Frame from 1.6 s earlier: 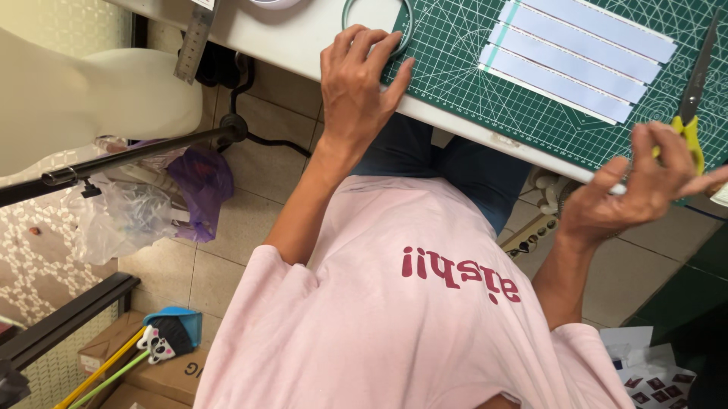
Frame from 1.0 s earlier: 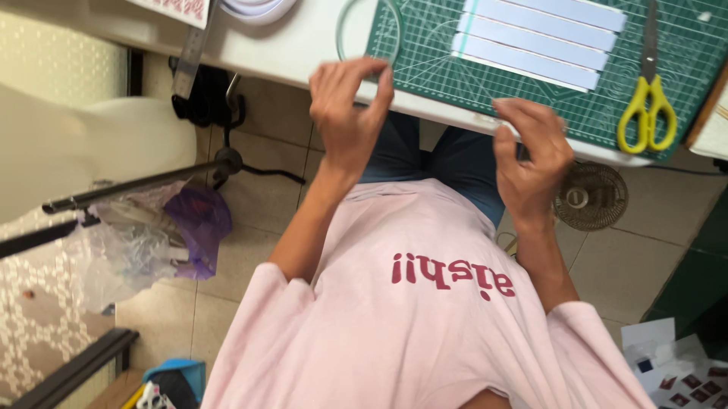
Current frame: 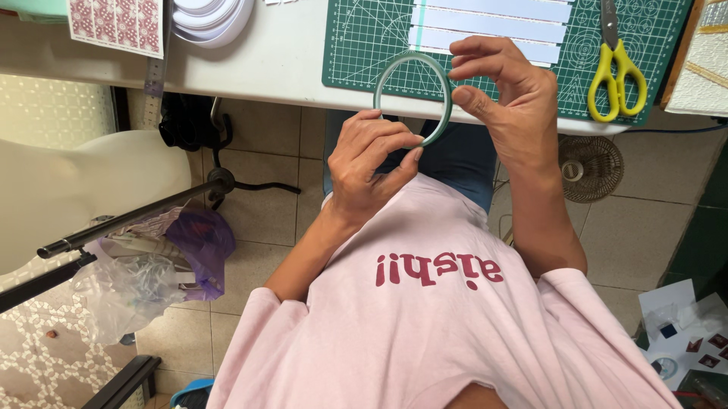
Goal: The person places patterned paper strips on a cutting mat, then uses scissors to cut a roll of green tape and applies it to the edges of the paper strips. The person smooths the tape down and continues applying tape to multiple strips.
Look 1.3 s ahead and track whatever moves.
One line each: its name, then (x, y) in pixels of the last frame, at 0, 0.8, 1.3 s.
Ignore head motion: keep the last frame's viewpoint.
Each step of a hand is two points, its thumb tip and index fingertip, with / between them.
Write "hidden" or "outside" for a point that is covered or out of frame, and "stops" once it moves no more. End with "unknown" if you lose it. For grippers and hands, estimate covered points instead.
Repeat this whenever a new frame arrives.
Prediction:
green tape roll: (413, 98) (448, 181) (467, 190)
left hand: (418, 147)/(415, 140) (457, 214)/(459, 140) (474, 224)/(486, 164)
right hand: (451, 97)/(454, 78) (464, 152)/(471, 153) (522, 147)/(525, 145)

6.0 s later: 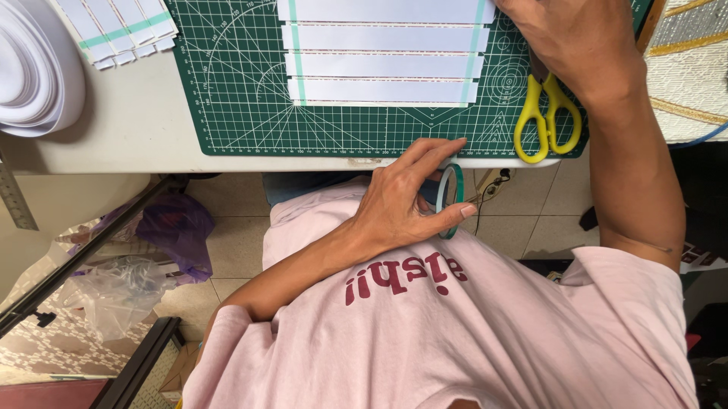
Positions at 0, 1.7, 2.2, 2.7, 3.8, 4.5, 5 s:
right hand: outside outside/(514, 1) (527, 37)/(506, 11) (534, 47)/(502, 16) (532, 64)/(495, 33) (509, 91)/(476, 62) (514, 88)/(480, 61)

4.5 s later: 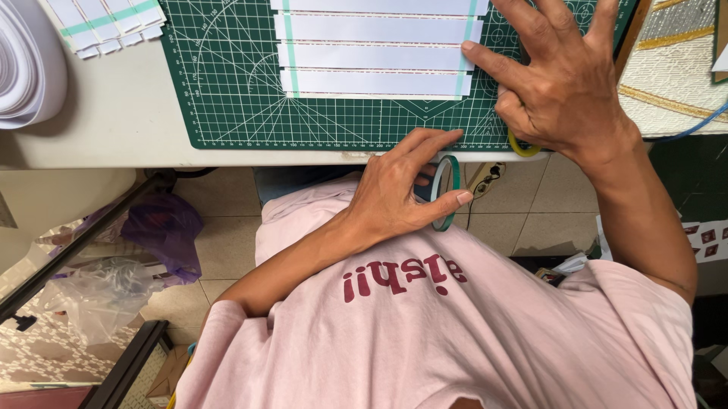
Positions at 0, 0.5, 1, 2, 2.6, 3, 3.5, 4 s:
right hand: (506, 85)/(474, 56) (511, 83)/(478, 55) (500, 100)/(465, 76) (494, 103)/(462, 81) (501, 115)/(461, 97) (493, 118)/(458, 101) (474, 135)/(463, 100) (480, 128)/(461, 97)

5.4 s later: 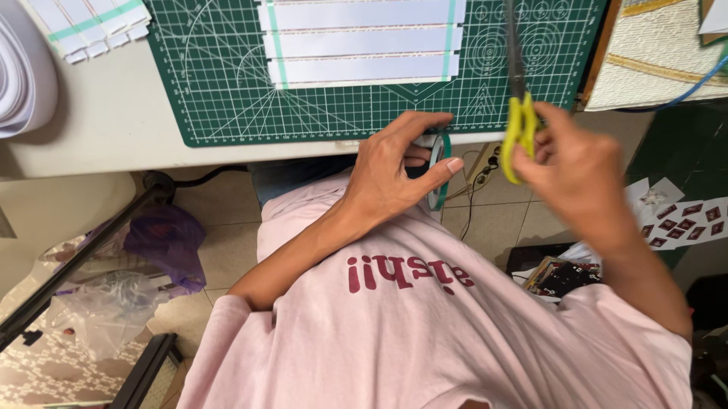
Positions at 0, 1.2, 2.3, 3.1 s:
green tape roll: (439, 170) (439, 168) (439, 168) (415, 194)
yellow-handled scissors: (520, 100) (564, 127) (555, 123) (562, 58)
left hand: (461, 161)/(451, 116) (461, 161)/(451, 117) (457, 160)/(449, 117) (435, 222)/(426, 140)
right hand: (517, 152)/(533, 107) (597, 158)/(566, 138) (587, 151)/(570, 128) (561, 46)/(594, 12)

